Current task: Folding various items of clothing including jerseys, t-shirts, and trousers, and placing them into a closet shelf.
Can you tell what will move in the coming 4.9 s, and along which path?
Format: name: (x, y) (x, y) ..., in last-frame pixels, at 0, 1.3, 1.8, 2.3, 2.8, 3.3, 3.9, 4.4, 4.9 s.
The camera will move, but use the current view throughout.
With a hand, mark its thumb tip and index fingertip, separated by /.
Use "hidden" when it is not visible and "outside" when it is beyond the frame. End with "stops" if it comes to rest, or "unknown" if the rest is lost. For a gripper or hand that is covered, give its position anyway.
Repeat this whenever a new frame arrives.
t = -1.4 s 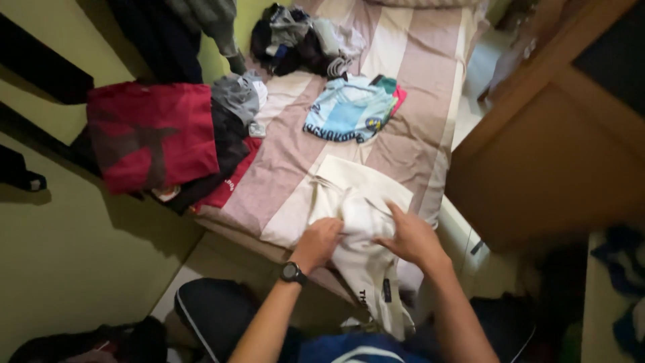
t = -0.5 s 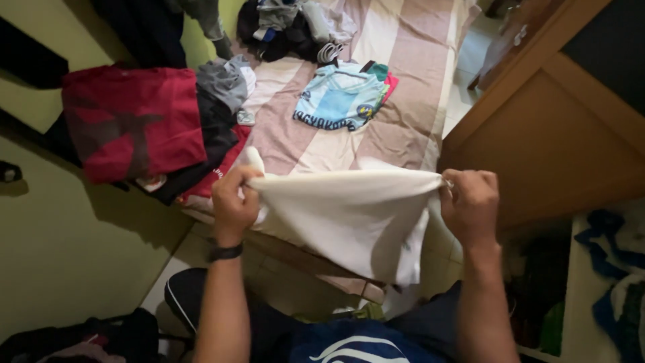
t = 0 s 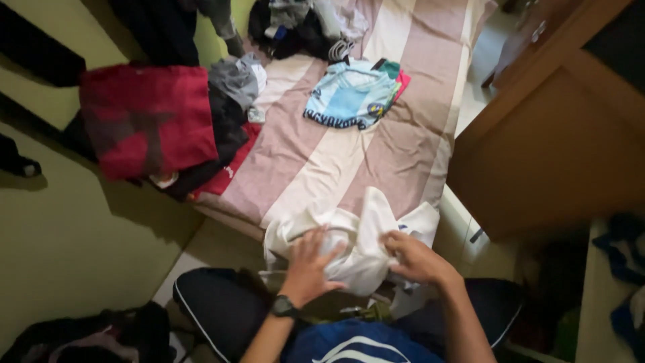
cream white t-shirt: (353, 247) (354, 238) (359, 126) (337, 182) (335, 191) (337, 198) (328, 201) (330, 197) (339, 212)
left hand: (344, 286)/(339, 242) (280, 233)/(291, 230) (238, 113)/(249, 97) (258, 233)/(270, 229) (264, 175)/(264, 169) (266, 146)/(275, 131) (266, 146)/(257, 128) (261, 199)/(247, 183) (247, 214)/(232, 213)
right hand: (391, 269)/(386, 253) (434, 249)/(437, 246) (462, 115)/(466, 100) (404, 261)/(405, 254) (406, 170)/(411, 177) (397, 143)/(401, 144) (418, 162)/(439, 159) (411, 206)/(428, 204) (431, 239)/(443, 236)

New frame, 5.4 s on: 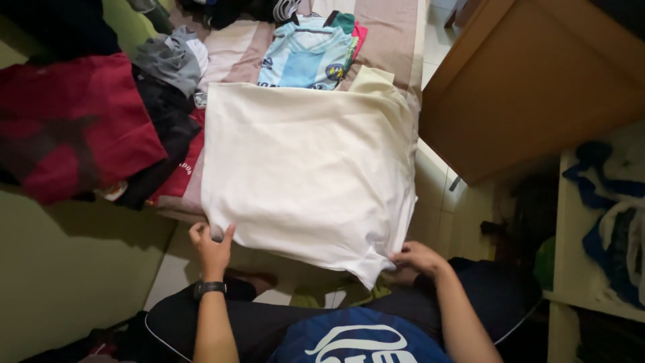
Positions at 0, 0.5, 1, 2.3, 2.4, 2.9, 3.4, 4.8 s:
cream white t-shirt: (310, 176) (323, 179) (326, 183) (309, 157) (307, 158) (317, 161) (313, 161) (323, 164)
left hand: (233, 225)/(214, 225) (238, 268)/(240, 231) (210, 250)/(224, 242) (190, 158)/(184, 163) (194, 163)/(186, 163) (202, 181)/(190, 177) (194, 200)/(180, 202) (340, 177)/(339, 169)
right hand: (390, 252)/(390, 256) (404, 273)/(429, 230) (449, 276)/(430, 269) (412, 225)/(408, 232) (410, 226)/(408, 233) (416, 221)/(418, 216) (416, 220)/(415, 219) (425, 220)/(423, 221)

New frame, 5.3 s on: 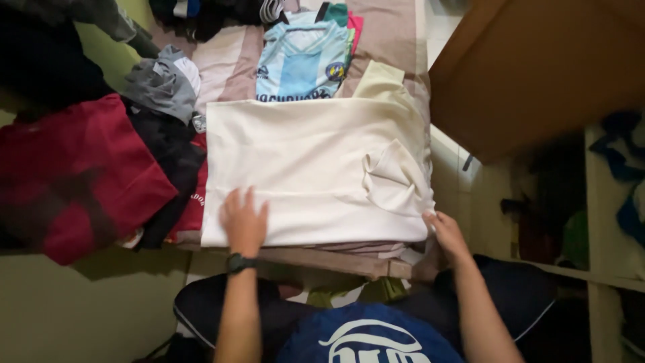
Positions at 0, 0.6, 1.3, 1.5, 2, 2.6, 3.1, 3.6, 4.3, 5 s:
cream white t-shirt: (317, 171) (313, 169) (320, 165) (319, 170) (304, 170) (302, 176) (302, 180) (305, 184) (317, 183) (320, 186)
left hand: (267, 204)/(252, 188) (222, 216)/(193, 218) (210, 226)/(203, 223) (226, 227)/(215, 215) (291, 208)/(279, 188) (370, 166)/(357, 156) (354, 155)/(352, 145) (362, 151)/(362, 149) (375, 215)/(378, 193) (265, 155)/(265, 142)
right hand: (425, 216)/(421, 217) (410, 241)/(406, 218) (434, 206)/(432, 209) (423, 208)/(430, 198) (397, 168)/(426, 147) (409, 160)/(426, 156) (401, 166)/(413, 158) (417, 169)/(416, 166) (381, 223)/(388, 197) (398, 126)/(403, 114)

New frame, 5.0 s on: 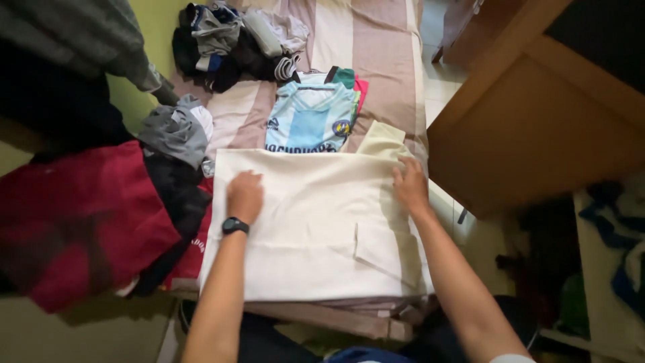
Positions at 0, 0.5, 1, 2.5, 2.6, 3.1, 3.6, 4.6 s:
cream white t-shirt: (317, 224) (312, 194) (297, 172) (290, 243) (293, 244) (306, 251) (314, 238) (281, 275)
left hand: (263, 190)/(264, 177) (235, 137)/(212, 119) (208, 114)/(207, 112) (184, 211)/(189, 199) (214, 215)/(206, 199) (237, 236)/(234, 234) (214, 208)/(207, 190) (325, 296)/(353, 286)
right hand: (395, 169)/(400, 157) (373, 120)/(394, 113) (388, 99)/(385, 103) (407, 222)/(400, 227) (396, 220)/(395, 221) (406, 211)/(406, 213) (416, 186)/(419, 188) (376, 296)/(383, 291)

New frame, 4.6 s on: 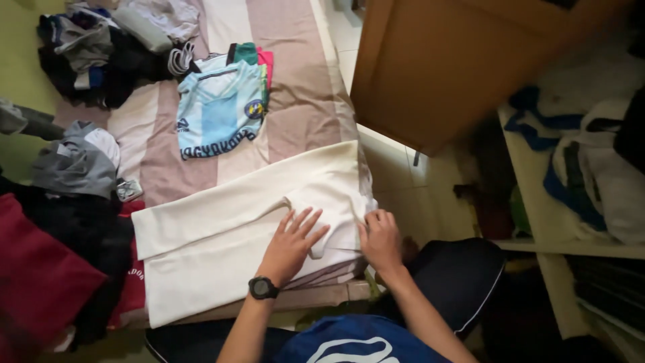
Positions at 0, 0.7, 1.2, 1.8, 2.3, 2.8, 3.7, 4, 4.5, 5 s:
cream white t-shirt: (257, 234) (265, 237) (273, 224) (270, 213) (268, 210) (272, 210) (264, 223) (264, 216) (276, 219) (277, 220)
left hand: (303, 241)/(327, 224) (321, 266)/(329, 248) (335, 260)/(339, 251) (221, 197)/(206, 181) (207, 186)/(182, 177) (322, 241)/(327, 232) (304, 180)/(291, 176) (306, 183)/(302, 166) (283, 187)/(276, 177) (176, 252)/(160, 253)
right hand: (360, 228)/(366, 221) (360, 238)/(365, 225) (364, 148)/(371, 147) (308, 202)/(308, 169) (324, 195)/(327, 163) (383, 222)/(394, 194) (358, 164)/(366, 172) (368, 168)/(370, 167) (365, 170)/(372, 158) (301, 211)/(305, 177)

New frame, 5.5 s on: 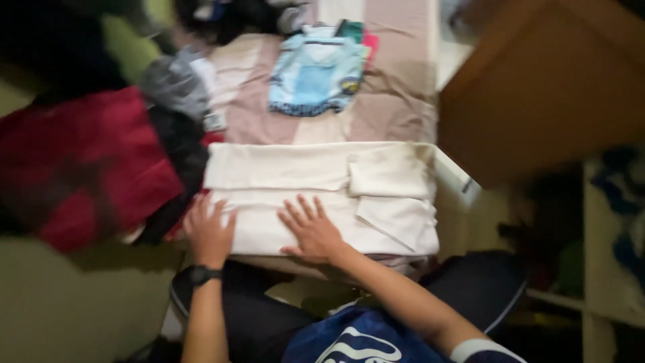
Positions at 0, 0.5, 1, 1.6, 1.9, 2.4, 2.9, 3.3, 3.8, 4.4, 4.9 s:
cream white t-shirt: (322, 200) (309, 194) (300, 189) (308, 179) (315, 179) (317, 182) (309, 189) (320, 182) (318, 191) (298, 200) (292, 198)
left hand: (234, 214)/(224, 200) (209, 211)/(199, 208) (199, 227)/(185, 236) (239, 217)/(224, 195) (243, 213)/(228, 194) (215, 217)/(201, 217) (250, 211)/(234, 195) (229, 191)/(216, 183) (224, 179)/(225, 176) (215, 192)/(220, 187) (225, 210)/(233, 190)
right hand: (281, 247)/(282, 208) (341, 227)/(345, 202) (402, 228)/(404, 227) (416, 211)/(414, 216) (421, 208)/(420, 210) (426, 210)/(424, 217) (421, 207)/(419, 209) (368, 179)/(381, 155) (349, 191)/(361, 161) (367, 193)/(364, 180) (421, 193)/(420, 188)

